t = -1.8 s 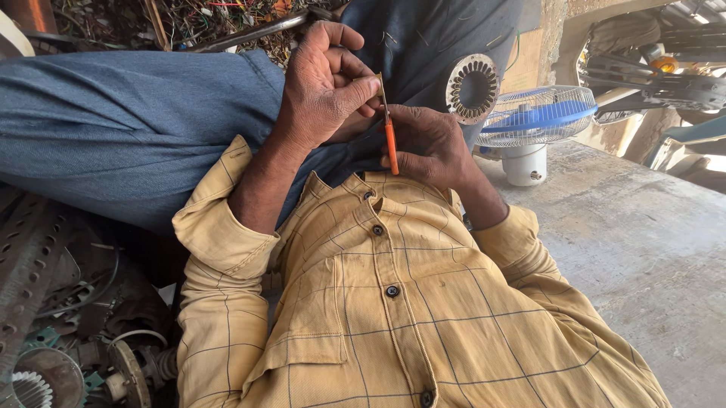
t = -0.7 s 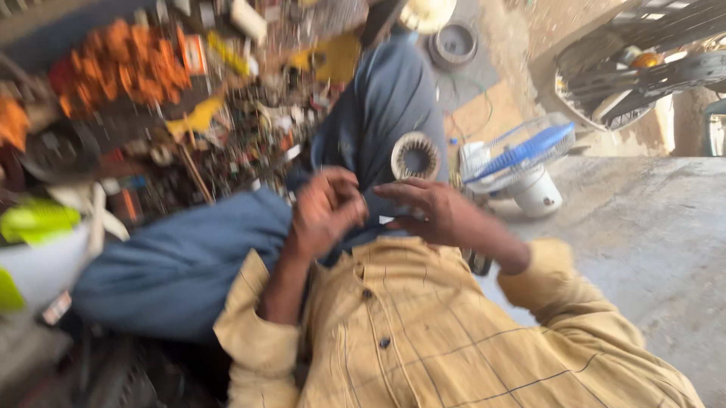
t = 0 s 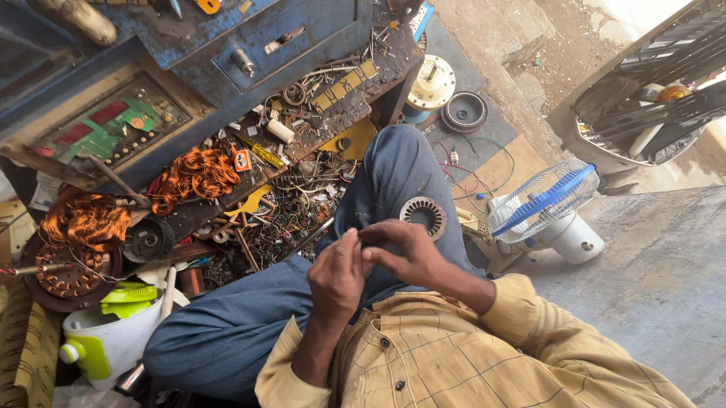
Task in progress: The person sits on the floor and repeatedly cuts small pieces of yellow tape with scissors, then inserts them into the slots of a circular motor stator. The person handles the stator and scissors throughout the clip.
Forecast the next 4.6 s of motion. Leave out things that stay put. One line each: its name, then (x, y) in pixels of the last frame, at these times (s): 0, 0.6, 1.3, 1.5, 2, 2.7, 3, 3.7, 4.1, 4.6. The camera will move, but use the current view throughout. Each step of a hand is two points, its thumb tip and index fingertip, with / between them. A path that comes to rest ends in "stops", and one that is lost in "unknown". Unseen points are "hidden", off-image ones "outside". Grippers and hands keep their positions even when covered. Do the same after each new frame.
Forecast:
small piece of yellow tape: hidden (356, 232) (365, 240) (368, 241) (366, 240) (363, 244) (362, 247) hidden hidden hidden
left hand: (360, 245)/(354, 229) (352, 237)/(349, 232) (361, 238)/(358, 235) (362, 236)/(361, 233) (361, 237)/(359, 234) (359, 233)/(353, 236) (351, 242)/(355, 242) outside outside outside
right hand: (369, 251)/(365, 227) (364, 232)/(359, 221) (370, 233)/(367, 232) (370, 232)/(367, 231) (367, 230)/(365, 231) (369, 232)/(367, 232) (370, 236)/(365, 238) (417, 385)/(415, 364) (414, 329)/(418, 322) (418, 329)/(412, 323)

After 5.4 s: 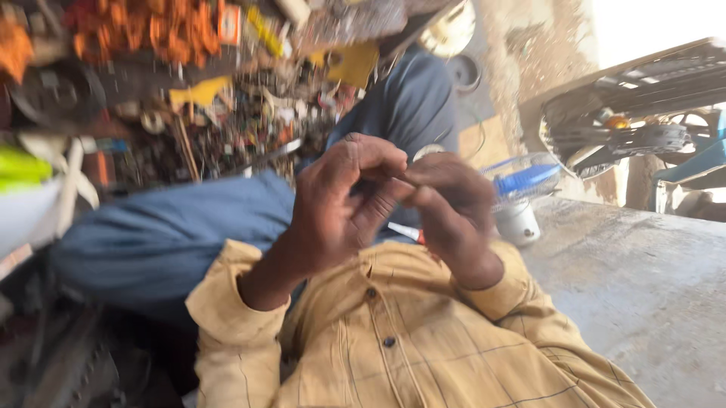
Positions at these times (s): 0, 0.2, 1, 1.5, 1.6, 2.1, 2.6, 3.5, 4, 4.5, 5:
small piece of yellow tape: hidden hidden hidden hidden hidden (385, 162) (389, 185) hidden hidden (384, 211) (367, 204)
left hand: (400, 192)/(401, 179) (388, 172)/(396, 163) (384, 184)/(381, 178) (386, 180)/(385, 177) (385, 180)/(383, 177) (388, 166)/(383, 165) (379, 177)/(384, 178) outside (435, 399)/(435, 394) (369, 222)/(364, 216) (359, 210)/(354, 205)
right hand: (415, 196)/(411, 184) (394, 181)/(395, 172) (391, 181)/(384, 179) (395, 181)/(389, 178) (396, 182)/(389, 179) (395, 160)/(394, 159) (401, 178)/(396, 181) (467, 358)/(453, 336) (466, 375)/(451, 352) (393, 218)/(392, 215) (373, 210)/(375, 200)

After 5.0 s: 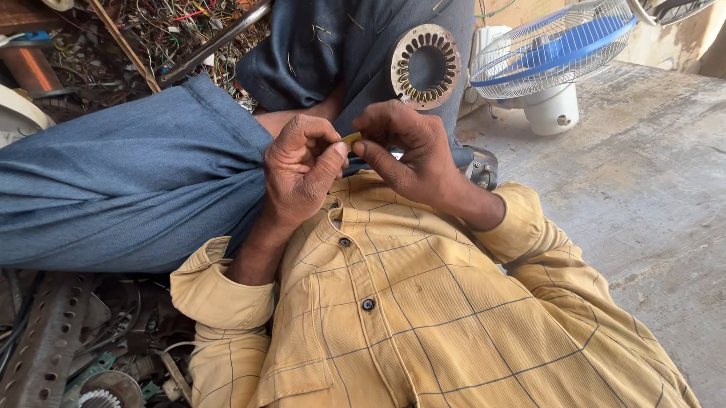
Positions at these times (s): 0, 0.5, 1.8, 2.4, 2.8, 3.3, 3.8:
round slotted motor stator: (425, 67) (425, 67) (433, 67) (406, 72) (395, 77) stops
small piece of yellow tape: (352, 139) (367, 140) (338, 92) (369, 79) (369, 87) (370, 79) (370, 78)
left hand: (342, 147)/(335, 142) (357, 156)/(362, 143) (333, 96)/(330, 83) (360, 82)/(357, 77) (360, 78)/(355, 74) (362, 76)/(359, 71) (357, 76)/(359, 69)
right hand: (360, 148)/(361, 135) (377, 156)/(374, 128) (437, 102)/(440, 17) (453, 61)/(401, 60) (434, 79)/(385, 44) stops

